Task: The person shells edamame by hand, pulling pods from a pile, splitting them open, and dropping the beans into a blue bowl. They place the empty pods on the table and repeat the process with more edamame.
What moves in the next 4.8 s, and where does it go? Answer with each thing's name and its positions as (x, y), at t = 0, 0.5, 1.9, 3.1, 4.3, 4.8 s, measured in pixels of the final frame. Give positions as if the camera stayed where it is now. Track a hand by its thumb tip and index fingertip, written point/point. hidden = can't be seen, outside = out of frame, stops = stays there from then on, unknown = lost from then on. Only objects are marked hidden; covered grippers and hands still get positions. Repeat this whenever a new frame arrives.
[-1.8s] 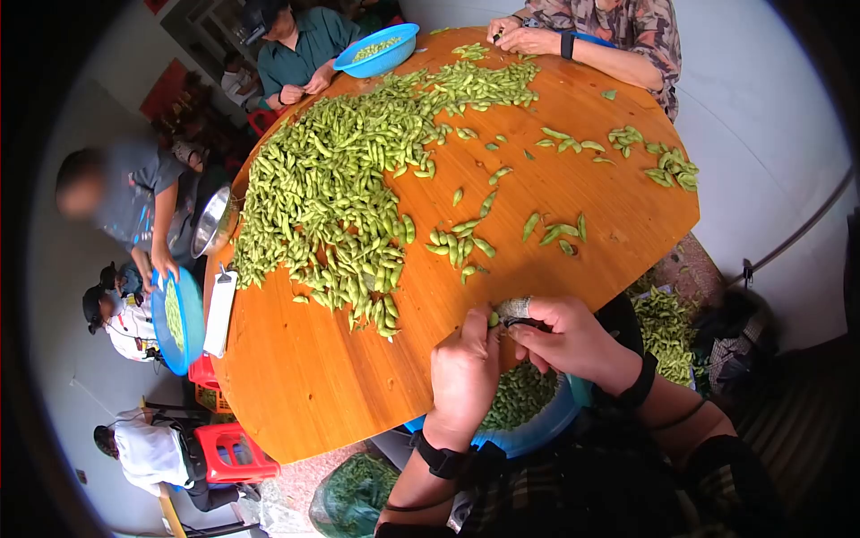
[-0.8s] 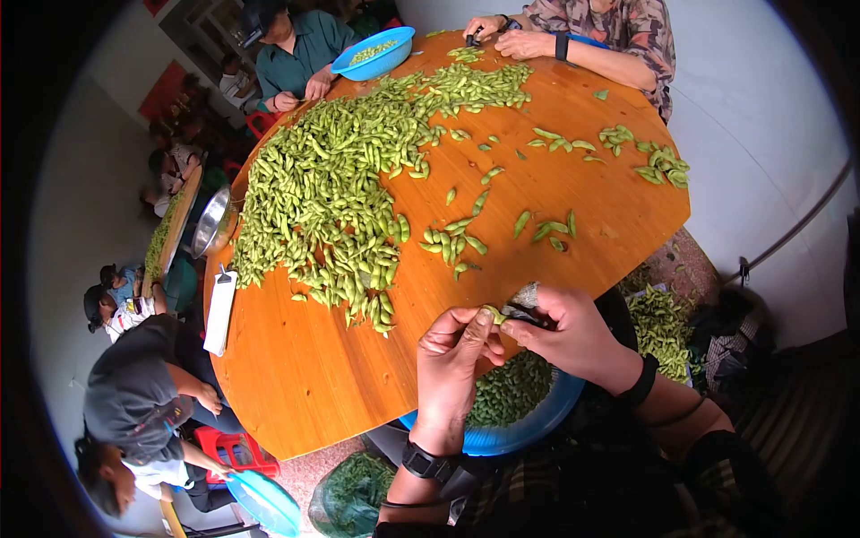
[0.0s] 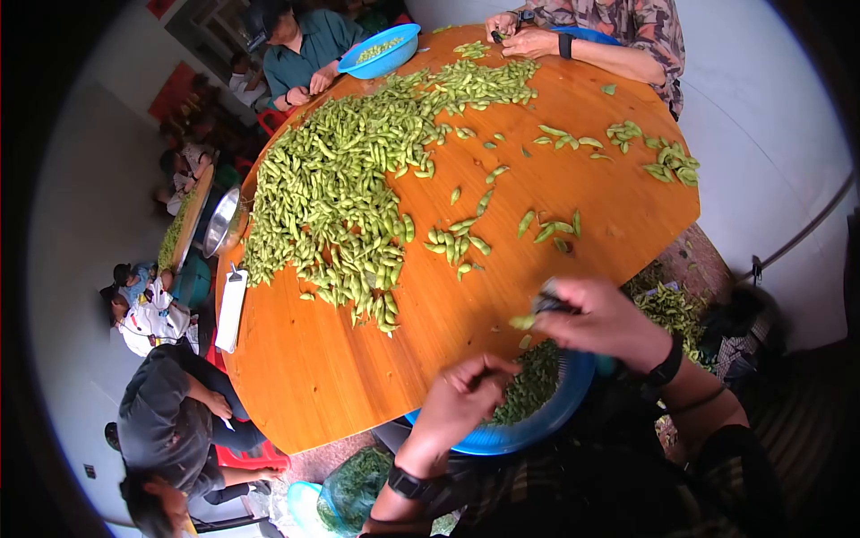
small black shelling blade: (551, 304) (581, 265) (575, 265) (516, 317) (495, 314) (497, 308)
green edamame pod: hidden hidden hidden (489, 312) (470, 309) (474, 318)
left hand: (503, 378)/(516, 372) (475, 249)/(479, 235) (464, 236)/(457, 229) (491, 327)/(488, 307) (470, 310)/(490, 302) (458, 314)/(473, 302)
right hand: (537, 320)/(547, 325) (577, 271)/(570, 268) (569, 272)/(572, 279) (509, 327)/(514, 344) (495, 317)/(482, 307) (492, 320)/(483, 319)

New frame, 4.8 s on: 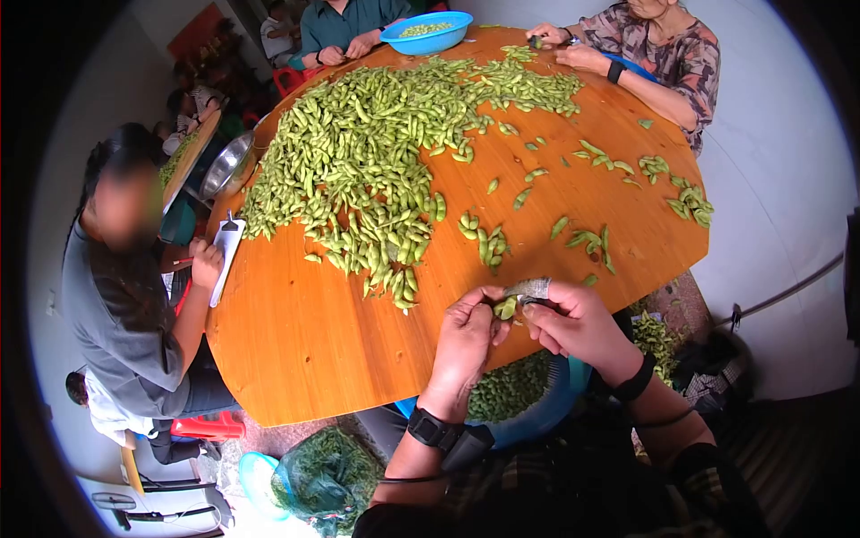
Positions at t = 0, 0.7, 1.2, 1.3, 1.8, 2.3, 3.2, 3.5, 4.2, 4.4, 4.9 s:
small black shelling blade: (535, 301) (599, 249) (598, 252) (596, 252) (548, 284) (544, 286) (525, 288) (553, 270) (539, 290) (540, 295) (608, 261)
green edamame pod: (507, 308) (579, 255) hidden hidden hidden hidden hidden hidden hidden hidden hidden
green edamame pod: hidden hidden hidden hidden (520, 279) (518, 284) (504, 283) (523, 268) (519, 287) (520, 304) (597, 256)
left hand: (488, 301)/(505, 293) (534, 358)/(543, 336) (482, 248)/(473, 244) (484, 243)/(473, 240) (518, 295)/(518, 262) (515, 297)/(519, 276) (503, 282)/(512, 271) (480, 276)/(489, 262) (506, 285)/(509, 274) (516, 299)/(525, 292) (518, 386)/(523, 374)
right hand: (528, 312)/(518, 310) (594, 247)/(583, 251) (596, 257)/(580, 246) (595, 257)/(579, 243) (542, 292)/(541, 303) (537, 295)/(537, 306) (524, 294)/(516, 288) (547, 277)/(535, 266) (526, 290)/(543, 297) (523, 300)/(540, 309) (605, 266)/(611, 279)

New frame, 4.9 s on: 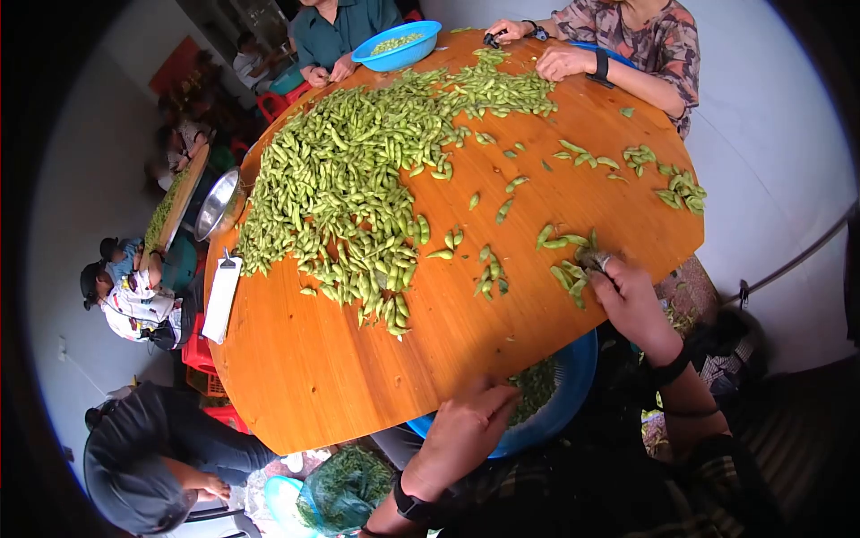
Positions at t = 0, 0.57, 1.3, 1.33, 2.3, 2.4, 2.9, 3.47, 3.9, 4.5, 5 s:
small black shelling blade: (595, 268) (554, 296) (529, 315) (529, 315) (529, 314) (530, 315) (529, 313) (604, 270) (553, 295) (541, 303) (543, 312)
green edamame pod: hidden (498, 282) (503, 309) (502, 309) (506, 317) (506, 318) (504, 319) hidden hidden hidden hidden
green edamame pod: hidden hidden (506, 278) (506, 278) (506, 278) (506, 278) (506, 278) (507, 276) (521, 290) (511, 305) (514, 307)
left hand: (511, 403)/(516, 391) (490, 292)/(484, 284) (502, 321)/(502, 295) (501, 321)/(501, 296) (507, 324)/(511, 311) (503, 325)/(509, 310) (494, 312)/(508, 305) (507, 282)/(504, 271) (521, 301)/(529, 280) (516, 317)/(516, 292) (509, 305)/(520, 292)
right hand: (592, 274)/(600, 286) (546, 302)/(544, 309) (522, 324)/(516, 332) (522, 324)/(515, 332) (522, 325)/(519, 333) (520, 325)/(515, 333) (524, 324)/(516, 327) (598, 275)/(593, 264) (550, 304)/(543, 313) (535, 314)/(526, 315) (531, 322)/(519, 312)

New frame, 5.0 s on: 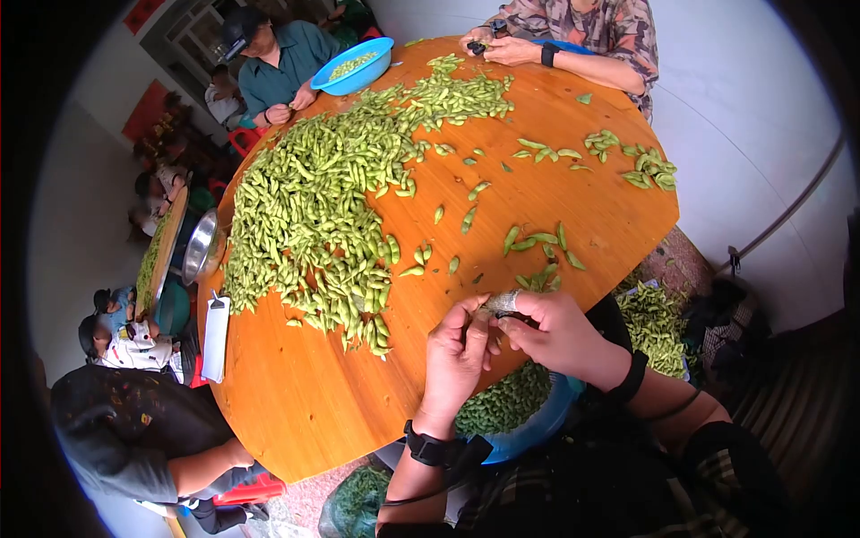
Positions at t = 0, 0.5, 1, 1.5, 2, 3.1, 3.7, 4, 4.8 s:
small black shelling blade: (513, 316) (576, 244) (534, 313) (511, 320) (510, 327) (505, 329) (502, 319) (506, 319) (515, 330)
green edamame pod: (488, 313) (558, 241) hidden hidden hidden hidden hidden hidden hidden
green edamame pod: hidden (477, 313) (480, 317) (483, 320) (488, 325) (484, 327) (474, 321) (486, 317) (492, 334)
left hand: (480, 313)/(490, 298) (468, 402)/(479, 394) (478, 317)/(475, 308) (486, 333)/(485, 310) (491, 336)/(485, 319) (484, 329)/(479, 340) (465, 320)/(477, 318) (478, 325)/(481, 324) (490, 349)/(487, 349)
right hand: (503, 327)/(490, 319) (574, 252)/(572, 247) (532, 316)/(530, 314) (507, 328)/(501, 337) (506, 336)/(508, 344) (495, 340)/(486, 339) (490, 330)/(489, 323) (493, 331)/(504, 330) (501, 343)/(515, 345)

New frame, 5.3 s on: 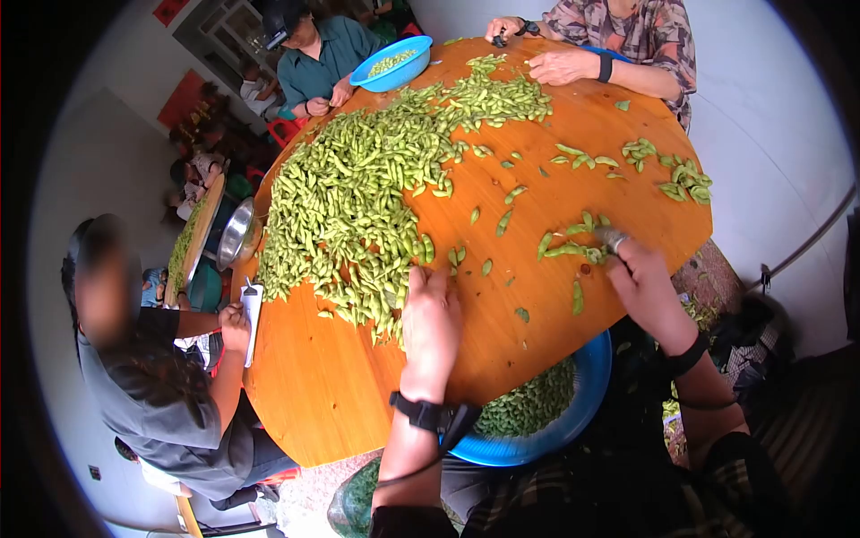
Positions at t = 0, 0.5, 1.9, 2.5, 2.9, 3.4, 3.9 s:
small black shelling blade: (614, 252) (536, 299) (528, 308) (528, 310) (578, 273) (599, 276) (552, 291)
green edamame pod: hidden (507, 293) (508, 305) (507, 310) (557, 268) hidden hidden
left hand: (450, 292)/(449, 280) (507, 307)/(511, 274) (512, 318)/(513, 286) (513, 315)/(522, 288) (487, 334)/(498, 322) (492, 269)/(482, 267) (524, 298)/(521, 289)
right hand: (614, 257)/(608, 251) (529, 305)/(522, 311) (523, 318)/(520, 327) (522, 319)/(517, 326) (573, 279)/(566, 277) (597, 280)/(586, 268) (545, 299)/(534, 305)

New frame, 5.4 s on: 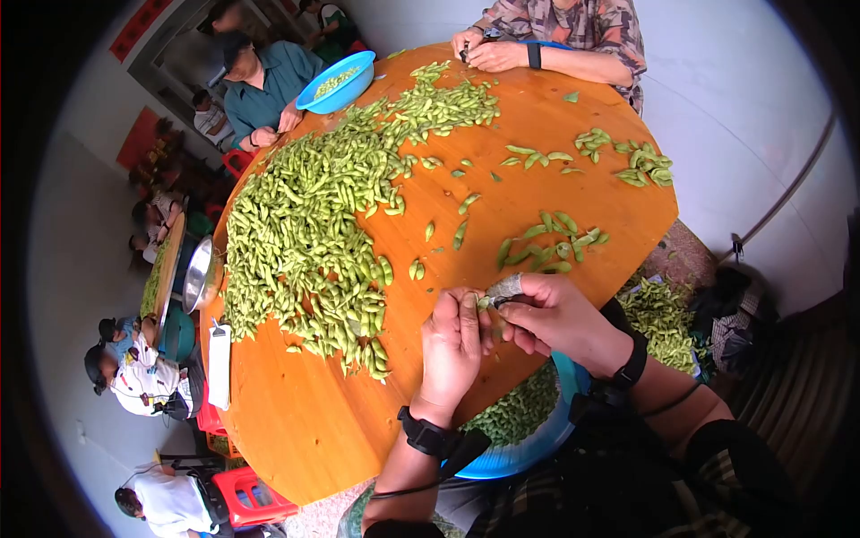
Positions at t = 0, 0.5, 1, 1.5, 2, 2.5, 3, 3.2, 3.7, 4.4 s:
small black shelling blade: (511, 300) (518, 285) (600, 246) (497, 296) (496, 305) (500, 302) (520, 305) (528, 306) (585, 242) (509, 302)
green edamame pod: hidden hidden hidden (471, 297) (470, 302) (474, 303) (479, 320) (506, 302) hidden hidden
left hand: (477, 301)/(480, 299) (462, 289)/(463, 287) (413, 266)/(406, 264) (476, 307)/(474, 291) (474, 319)/(471, 301) (473, 305)/(480, 295) (482, 327)/(488, 301) (483, 337)/(485, 317) (435, 236)/(423, 226) (486, 310)/(479, 299)
right hand: (505, 311)/(499, 314) (511, 294)/(506, 297) (596, 250)/(588, 243) (494, 307)/(484, 311) (489, 315)/(480, 318) (494, 317)/(485, 320) (507, 340)/(520, 341) (529, 315)/(514, 302) (583, 247)/(580, 242) (506, 311)/(500, 319)

